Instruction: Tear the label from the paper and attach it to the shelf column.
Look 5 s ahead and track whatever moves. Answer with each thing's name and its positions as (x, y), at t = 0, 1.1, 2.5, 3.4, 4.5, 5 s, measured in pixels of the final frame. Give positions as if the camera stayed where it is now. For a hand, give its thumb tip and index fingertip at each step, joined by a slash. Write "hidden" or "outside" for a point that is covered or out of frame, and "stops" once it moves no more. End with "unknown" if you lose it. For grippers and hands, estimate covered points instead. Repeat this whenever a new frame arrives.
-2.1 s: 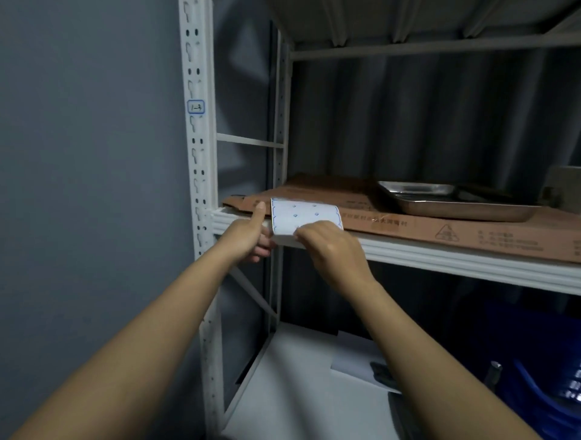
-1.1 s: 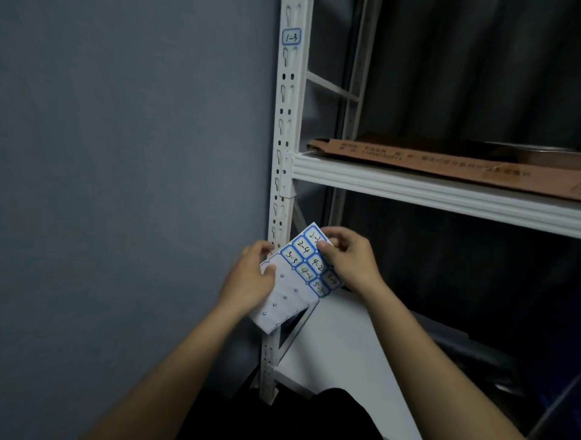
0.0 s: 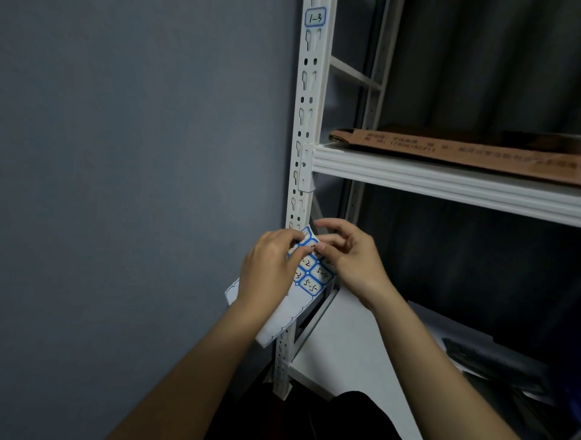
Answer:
white label sheet: (292, 295) (298, 285) (304, 293) (391, 147) (464, 150) (464, 150)
blue-bordered 2-4 label: hidden hidden (312, 235) (440, 65) (344, 123) (286, 230)
left hand: (310, 244)/(302, 235) (309, 238)/(305, 232) (311, 238)/(315, 233) (381, 96)/(385, 82) (335, 124)/(340, 129) (273, 224)/(278, 228)
right hand: (317, 241)/(313, 225) (324, 235)/(315, 222) (315, 235)/(312, 231) (458, 67)/(454, 61) (347, 132)/(349, 126) (298, 232)/(294, 228)

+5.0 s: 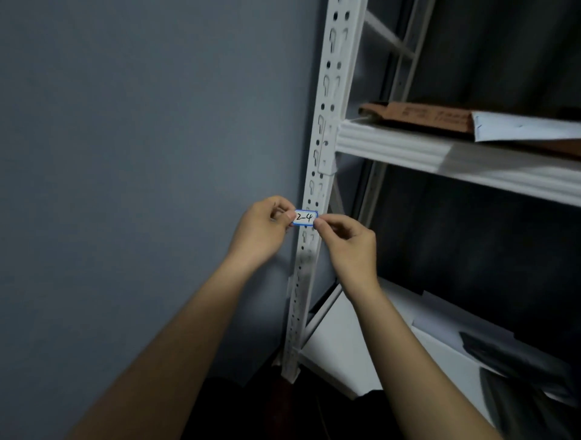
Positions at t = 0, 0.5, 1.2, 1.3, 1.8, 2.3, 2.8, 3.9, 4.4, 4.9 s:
blue-bordered 2-4 label: (305, 218) (306, 230) (314, 204) stops
left hand: (291, 210)/(296, 216) (295, 224)/(298, 225) (302, 199)/(304, 198) stops
right hand: (318, 220)/(314, 216) (313, 234)/(312, 233) (323, 208)/(321, 209) (324, 207)/(322, 208) (317, 205)/(318, 205) (320, 203)/(321, 203) (318, 204)/(319, 204) (317, 205)/(318, 209) stops

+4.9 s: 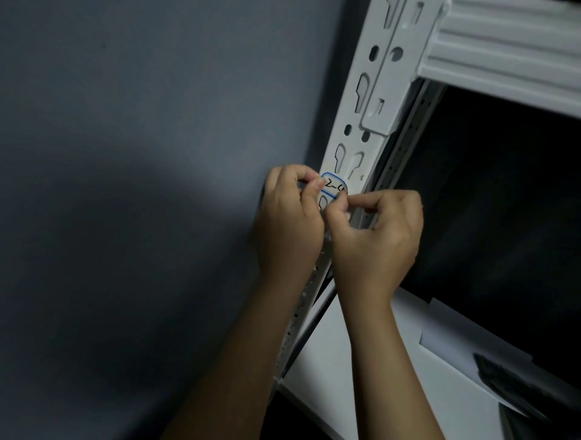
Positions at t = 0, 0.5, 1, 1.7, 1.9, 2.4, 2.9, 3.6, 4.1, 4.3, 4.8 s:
left hand: (314, 175)/(319, 180) (310, 184)/(327, 172) (312, 191)/(327, 172) (308, 209)/(324, 178) (310, 205)/(325, 178) (323, 173)/(331, 169) (319, 182)/(329, 170) (299, 219)/(313, 193) (305, 214)/(315, 192) stops
right hand: (344, 193)/(350, 207) (342, 186)/(380, 171) (338, 177)/(381, 158) (316, 183)/(394, 133) (327, 190)/(405, 137) (347, 181)/(390, 142) (353, 190)/(382, 149) (344, 207)/(395, 150) (346, 185)/(388, 152) (335, 184)/(384, 146) (341, 192)/(391, 138)

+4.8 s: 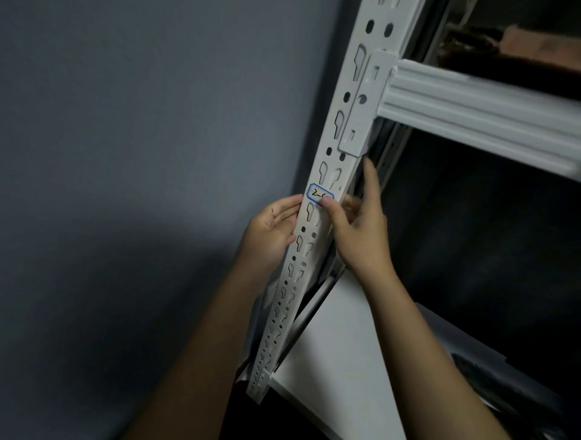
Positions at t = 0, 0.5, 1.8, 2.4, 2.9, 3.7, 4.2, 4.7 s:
left hand: (293, 218)/(304, 198) (301, 221)/(312, 202) outside outside outside outside outside outside
right hand: (324, 200)/(364, 158) (338, 217)/(336, 213) outside outside outside outside outside outside

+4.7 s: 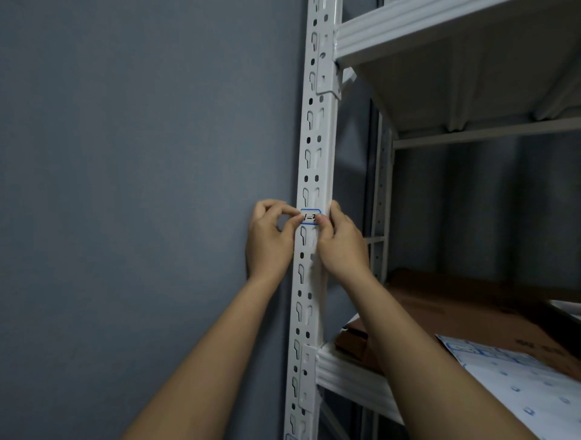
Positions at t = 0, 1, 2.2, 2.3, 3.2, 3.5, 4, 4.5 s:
left hand: (301, 214)/(302, 215) (300, 215)/(299, 220) (300, 216)/(302, 217) (299, 215)/(303, 218) (297, 214)/(298, 211) (298, 219)/(293, 221) stops
right hand: (319, 212)/(322, 209) (320, 211)/(325, 202) (321, 212)/(327, 198) (320, 212)/(323, 202) (322, 214)/(323, 204) stops

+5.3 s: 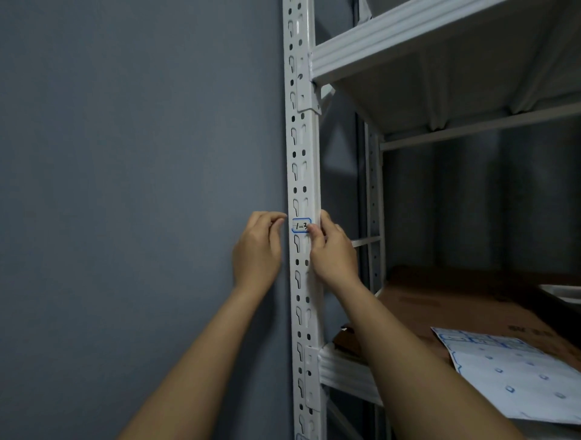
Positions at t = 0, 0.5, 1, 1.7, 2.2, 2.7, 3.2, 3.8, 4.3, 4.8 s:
left hand: (278, 217)/(286, 217) (277, 215)/(286, 213) (283, 217)/(293, 211) (504, 246)/(526, 247) (571, 290)/outside (383, 249)/(386, 253) (272, 237)/(278, 230) (293, 222)/(295, 221) stops
right hand: (311, 222)/(311, 215) (292, 207)/(289, 196) (298, 214)/(292, 212) (555, 258)/(563, 266) outside (446, 268)/(423, 260) (306, 236)/(308, 224) stops

